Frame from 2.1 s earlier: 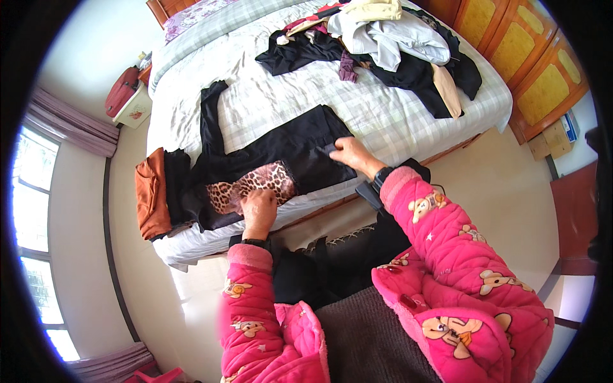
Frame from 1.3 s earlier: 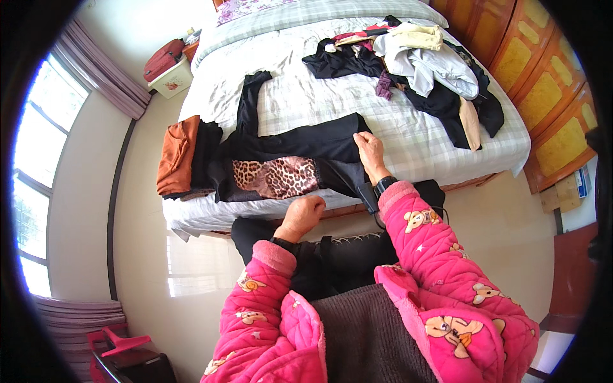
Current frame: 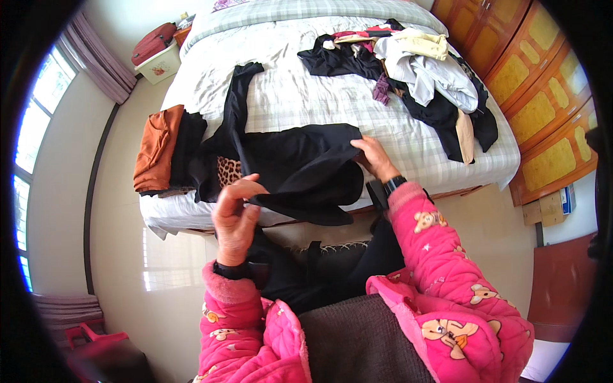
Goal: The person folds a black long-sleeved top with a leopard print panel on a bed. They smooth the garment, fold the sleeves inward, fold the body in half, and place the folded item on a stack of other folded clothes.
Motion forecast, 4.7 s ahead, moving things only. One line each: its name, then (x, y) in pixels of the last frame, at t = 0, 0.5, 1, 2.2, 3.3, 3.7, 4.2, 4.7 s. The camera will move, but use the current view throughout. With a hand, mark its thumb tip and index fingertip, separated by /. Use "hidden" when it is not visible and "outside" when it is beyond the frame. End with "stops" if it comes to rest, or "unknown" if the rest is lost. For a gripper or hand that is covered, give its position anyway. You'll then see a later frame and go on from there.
black top with leopard print panel: (276, 165) (276, 170) (279, 173) (263, 165) (265, 173) (265, 173) (266, 173) (262, 170)
left hand: (262, 206)/(258, 195) (258, 223)/(254, 213) (273, 222)/(271, 213) (311, 195)/(312, 187) (323, 192)/(321, 183) stops
right hand: (351, 145)/(346, 142) (353, 148)/(345, 150) (340, 176)/(340, 181) (348, 165)/(348, 155) (339, 186)/(334, 181) (336, 187)/(334, 183) (333, 192)/(332, 188) (330, 190)/(327, 191)

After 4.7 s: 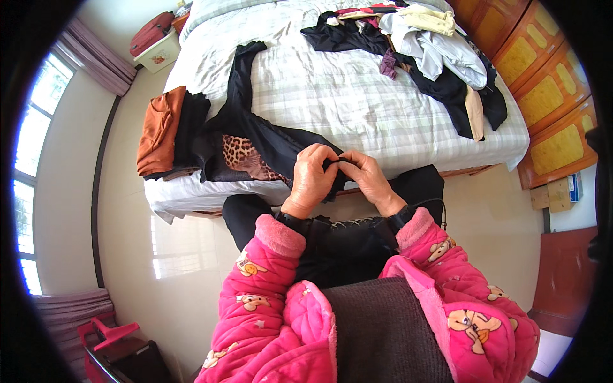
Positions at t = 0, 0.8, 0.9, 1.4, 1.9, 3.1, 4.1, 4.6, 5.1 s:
black top with leopard print panel: (268, 144) (284, 160) (285, 158) (277, 156) (283, 161) (361, 80) (373, 103) (356, 182) (333, 139)
left hand: (335, 165)/(332, 159) (272, 147)/(279, 139) (268, 143)/(273, 138) (245, 127)/(251, 126) (255, 128)/(264, 125) (236, 89)/(238, 78) (229, 108)/(226, 105) (229, 176)/(227, 173) (277, 126)/(272, 121)
right hand: (340, 162)/(336, 164) (355, 194)/(357, 187) (358, 192)/(360, 185) (358, 207)/(358, 198) (363, 213)/(363, 205) (502, 60)/(495, 56) (532, 52)/(525, 50) (473, 133)/(469, 134) (412, 104)/(411, 110)

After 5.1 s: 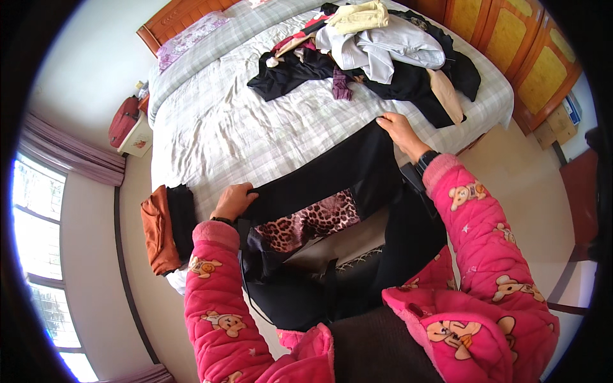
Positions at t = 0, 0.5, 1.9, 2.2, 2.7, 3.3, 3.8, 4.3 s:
black top with leopard print panel: (311, 189) (298, 163) (294, 164) (293, 164) (296, 165) (301, 154) (306, 157) (298, 161)
left hand: (256, 195)/(251, 191) (248, 169)/(242, 165) (280, 221)/(279, 203) (281, 209)/(281, 199) (284, 220)/(282, 204) (298, 193)/(288, 175) (290, 190)/(281, 174) (275, 185)/(266, 169)
right hand: (377, 119)/(378, 125) (349, 96)/(356, 98) (373, 142)/(374, 133) (340, 167)/(337, 162) (354, 174)/(345, 165) (306, 188)/(300, 163) (371, 147)/(378, 124) (313, 160)/(310, 137)

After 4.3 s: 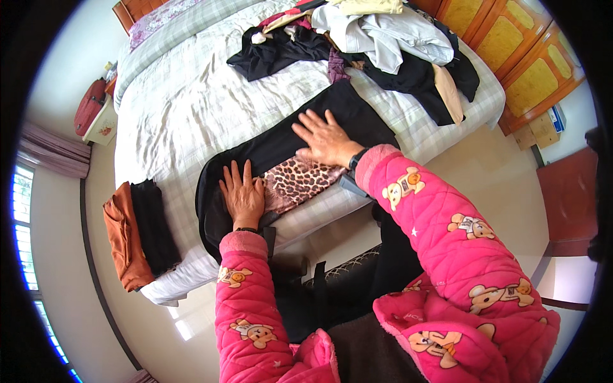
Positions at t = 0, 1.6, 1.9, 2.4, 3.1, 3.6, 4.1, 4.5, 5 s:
black top with leopard print panel: (284, 151) (266, 168) (268, 163) (270, 162) (266, 165) stops
left hand: (257, 179)/(247, 161) (160, 241)/(158, 240) (123, 143)/(106, 134) (211, 218)/(208, 213) (191, 226)/(187, 226) (183, 220)/(179, 217) (209, 218)/(204, 216) (207, 217)/(203, 215) (181, 206)/(180, 206)
right hand: (302, 151)/(299, 125) (313, 165)/(308, 147) stops

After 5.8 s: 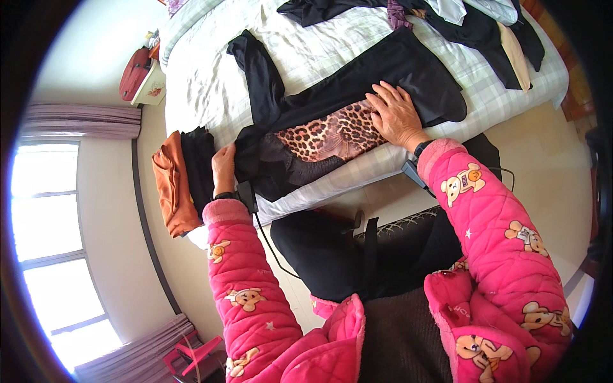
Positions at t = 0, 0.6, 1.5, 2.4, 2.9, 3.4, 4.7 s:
left hand: (231, 146)/(235, 151) (225, 137)/(231, 139) (216, 131)/(214, 134) (231, 161)/(237, 164) (234, 164)/(236, 163) (293, 156)/(275, 142) (310, 147)/(294, 129)
right hand: (375, 112)/(371, 94) (375, 112)/(371, 95) (375, 113)/(371, 95) (375, 111)/(370, 93) (415, 97)/(416, 77) (430, 75)/(440, 78) (405, 38)/(412, 32)

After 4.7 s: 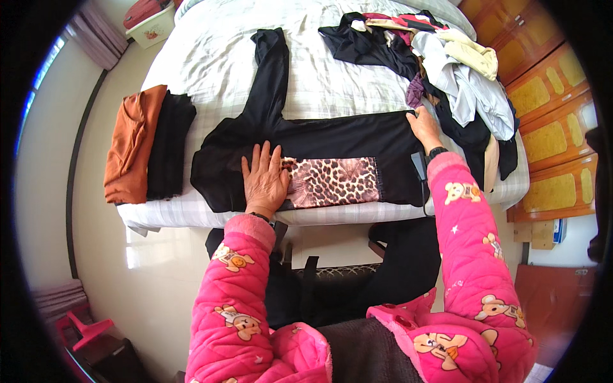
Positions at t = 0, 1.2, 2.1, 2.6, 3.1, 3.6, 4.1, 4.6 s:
black top with leopard print panel: (306, 156) (300, 151) (306, 150) (321, 149) (317, 147) (325, 145) stops
left hand: (283, 171)/(278, 146) (235, 189)/(240, 174) (269, 173)/(264, 151) (303, 161)/(299, 138) unknown
right hand: (410, 113)/(417, 111) (416, 161)/(427, 158) (415, 163)/(423, 169) (351, 159)/(354, 147) (337, 142)/(348, 117) (387, 150)/(402, 136) (350, 172)/(365, 146) (395, 152)/(411, 137)

